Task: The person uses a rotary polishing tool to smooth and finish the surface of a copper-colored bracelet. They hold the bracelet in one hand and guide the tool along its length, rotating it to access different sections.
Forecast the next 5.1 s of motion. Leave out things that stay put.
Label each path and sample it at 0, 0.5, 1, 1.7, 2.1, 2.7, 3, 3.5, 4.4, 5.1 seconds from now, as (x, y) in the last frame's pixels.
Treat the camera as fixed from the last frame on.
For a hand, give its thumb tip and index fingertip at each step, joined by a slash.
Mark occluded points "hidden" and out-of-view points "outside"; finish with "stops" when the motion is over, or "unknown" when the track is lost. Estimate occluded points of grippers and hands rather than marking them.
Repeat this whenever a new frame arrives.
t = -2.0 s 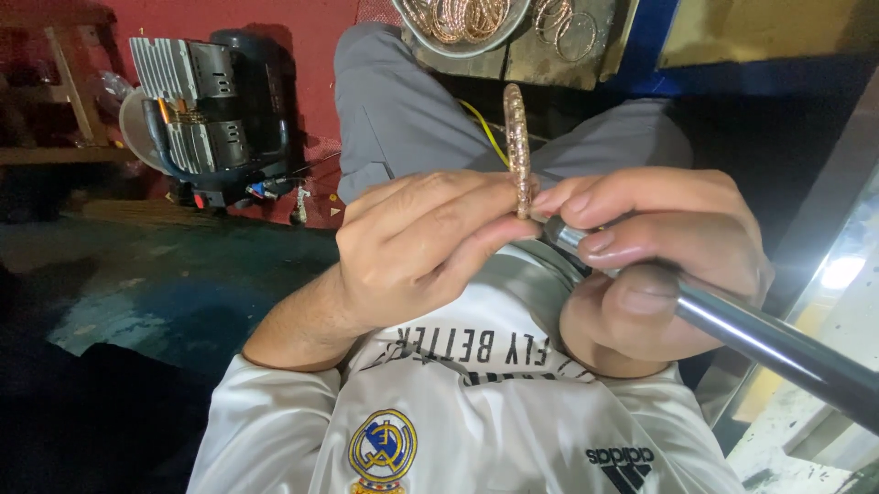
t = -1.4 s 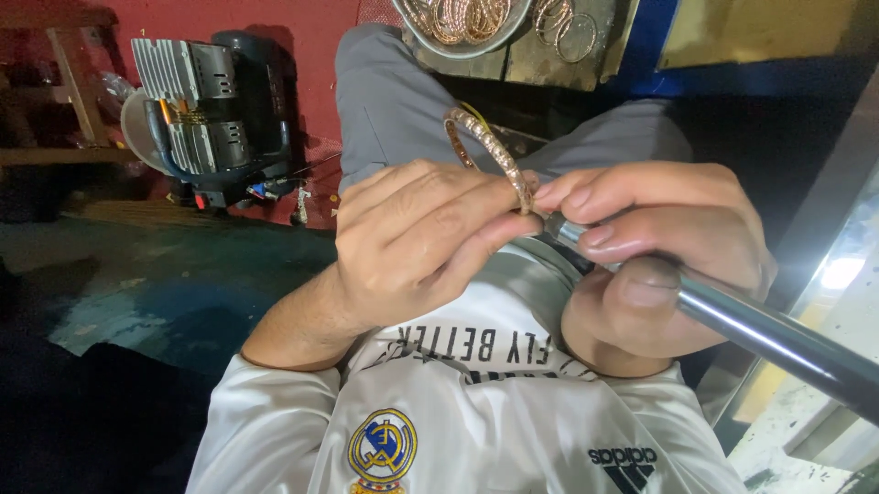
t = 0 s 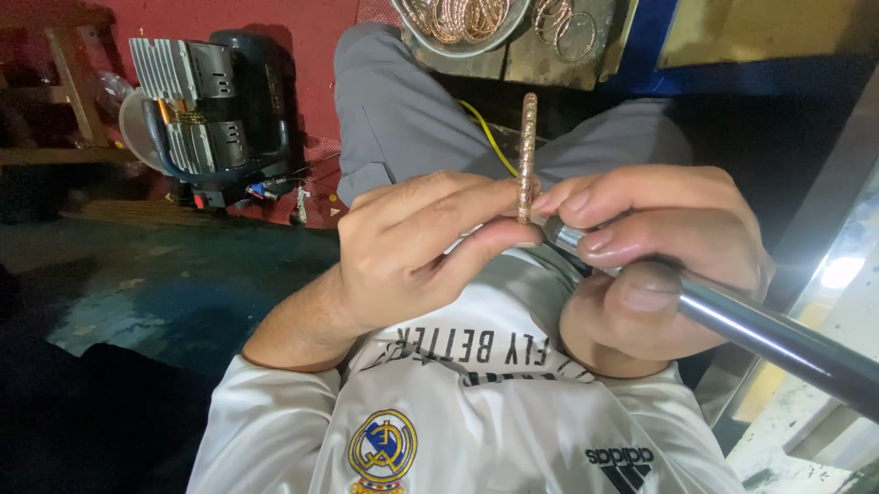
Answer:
copper-colored textured bracelet: (527, 155) (515, 160) (529, 163) (528, 155) (535, 158) (526, 157) (508, 159) (488, 168) (477, 172) (474, 170)
left hand: (532, 229)/(520, 200) (532, 234)/(519, 199) (537, 245)/(538, 173) (531, 236)/(532, 205) (526, 231)/(533, 210) (530, 235)/(530, 200) (533, 237)/(520, 196) (534, 234)/(519, 199) (539, 225)/(519, 197) (538, 220)/(516, 192)
right hand: (659, 286)/(597, 234) (649, 290)/(594, 241) (708, 295)/(644, 246) (662, 301)/(605, 249) (658, 304)/(600, 245) (658, 301)/(603, 242) (653, 294)/(600, 241) (654, 296)/(597, 241) (645, 293)/(595, 238) (632, 286)/(584, 233)

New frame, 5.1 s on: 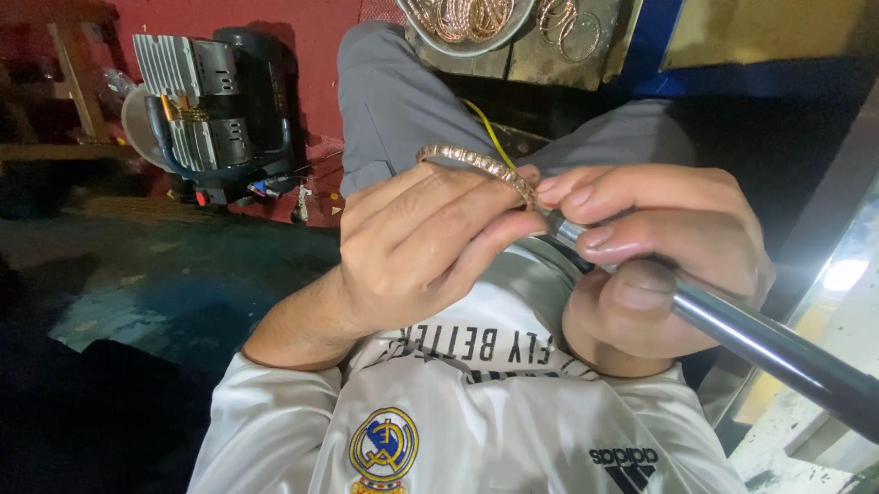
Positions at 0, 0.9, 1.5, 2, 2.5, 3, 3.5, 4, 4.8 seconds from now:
copper-colored textured bracelet: (481, 169) (479, 174) (490, 156) (503, 151) (514, 150) (517, 150) (528, 151) (533, 153) (514, 149)
right hand: (640, 286)/(591, 233) (640, 282)/(593, 234) (655, 287)/(600, 232) (655, 288)/(601, 233) (665, 288)/(602, 227) (665, 288)/(599, 231) (662, 284)/(599, 232) (664, 291)/(604, 235) (658, 285)/(598, 233)

